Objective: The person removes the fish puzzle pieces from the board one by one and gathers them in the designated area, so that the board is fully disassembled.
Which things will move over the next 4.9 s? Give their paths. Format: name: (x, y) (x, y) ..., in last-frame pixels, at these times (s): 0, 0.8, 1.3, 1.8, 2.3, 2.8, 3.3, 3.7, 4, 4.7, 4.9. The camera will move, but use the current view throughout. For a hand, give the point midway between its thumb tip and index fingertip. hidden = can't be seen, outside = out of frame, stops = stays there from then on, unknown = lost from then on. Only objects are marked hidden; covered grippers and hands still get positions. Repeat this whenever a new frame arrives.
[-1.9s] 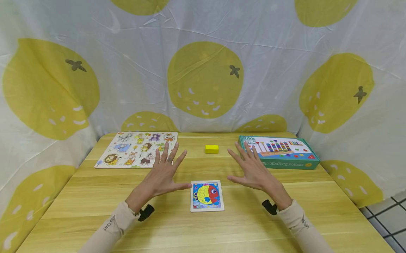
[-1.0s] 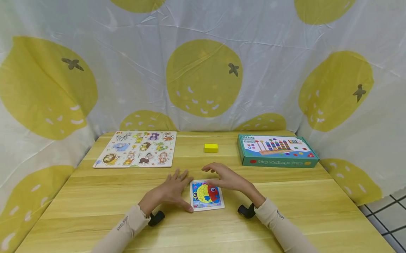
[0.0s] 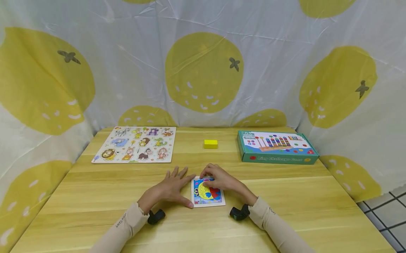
blue corner puzzle piece with yellow tab: (199, 183) (199, 184) (199, 184) (199, 183) (199, 183) (199, 184) (198, 183) (199, 181) (208, 173) (232, 179) (232, 180)
right hand: (197, 182) (198, 182) (198, 183) (198, 183) (198, 182) (196, 179) (195, 181) (196, 177) (206, 171) (230, 175) (230, 176)

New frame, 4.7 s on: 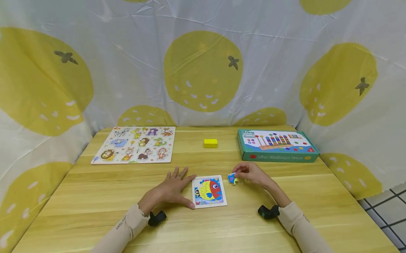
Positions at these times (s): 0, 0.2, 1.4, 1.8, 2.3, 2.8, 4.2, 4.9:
right hand: (230, 174) (230, 176) (217, 175) (205, 181) stops

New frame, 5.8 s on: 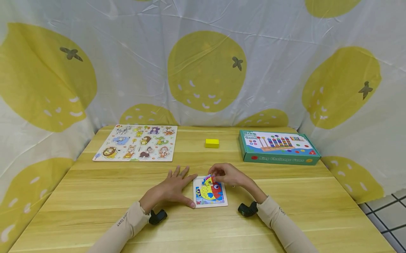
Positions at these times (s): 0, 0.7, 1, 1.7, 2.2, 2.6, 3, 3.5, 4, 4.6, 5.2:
yellow, red and blue edge puzzle piece: (209, 179) (229, 174) (242, 174) (245, 179) (244, 180) (243, 180) (243, 180) hidden hidden hidden hidden
right hand: (206, 178) (229, 173) (242, 173) (246, 179) (245, 180) (246, 180) (245, 179) (227, 175) (213, 183) stops

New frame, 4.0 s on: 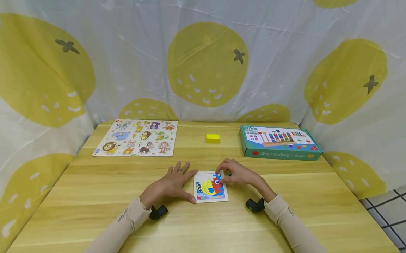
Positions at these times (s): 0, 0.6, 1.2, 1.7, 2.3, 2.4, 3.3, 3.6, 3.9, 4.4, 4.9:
blue and red corner puzzle piece with fish eye: (218, 178) (218, 177) (218, 177) (218, 177) (217, 175) (217, 175) (231, 169) (252, 168) (258, 173) (257, 176) (257, 176)
right hand: (214, 179) (214, 179) (215, 179) (215, 178) (213, 176) (213, 176) (228, 169) (249, 169) (256, 172) (255, 175) (255, 175)

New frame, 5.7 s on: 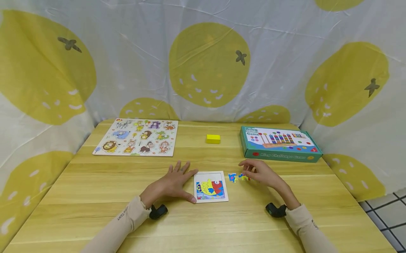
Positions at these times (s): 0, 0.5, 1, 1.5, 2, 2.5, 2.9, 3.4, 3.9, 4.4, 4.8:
yellow and blue puzzle piece with striped fish tail: (202, 186) (202, 186) (202, 186) (202, 186) (202, 186) (201, 185) (202, 184) (206, 183) (227, 182) (238, 187) (237, 188)
right hand: (237, 171) (204, 179) (202, 186) (202, 186) (201, 186) (199, 185) (199, 184) (204, 183) (227, 183) (236, 187) (236, 189)

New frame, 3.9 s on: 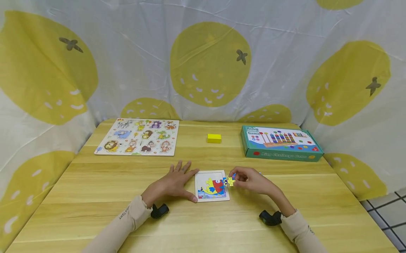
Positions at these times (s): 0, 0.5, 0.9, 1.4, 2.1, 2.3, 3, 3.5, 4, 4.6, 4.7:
yellow and blue puzzle piece with striped fish tail: (228, 181) (239, 186) stops
right hand: (228, 182) (237, 186) (237, 188) (238, 187) (237, 188) (235, 182) (208, 181) stops

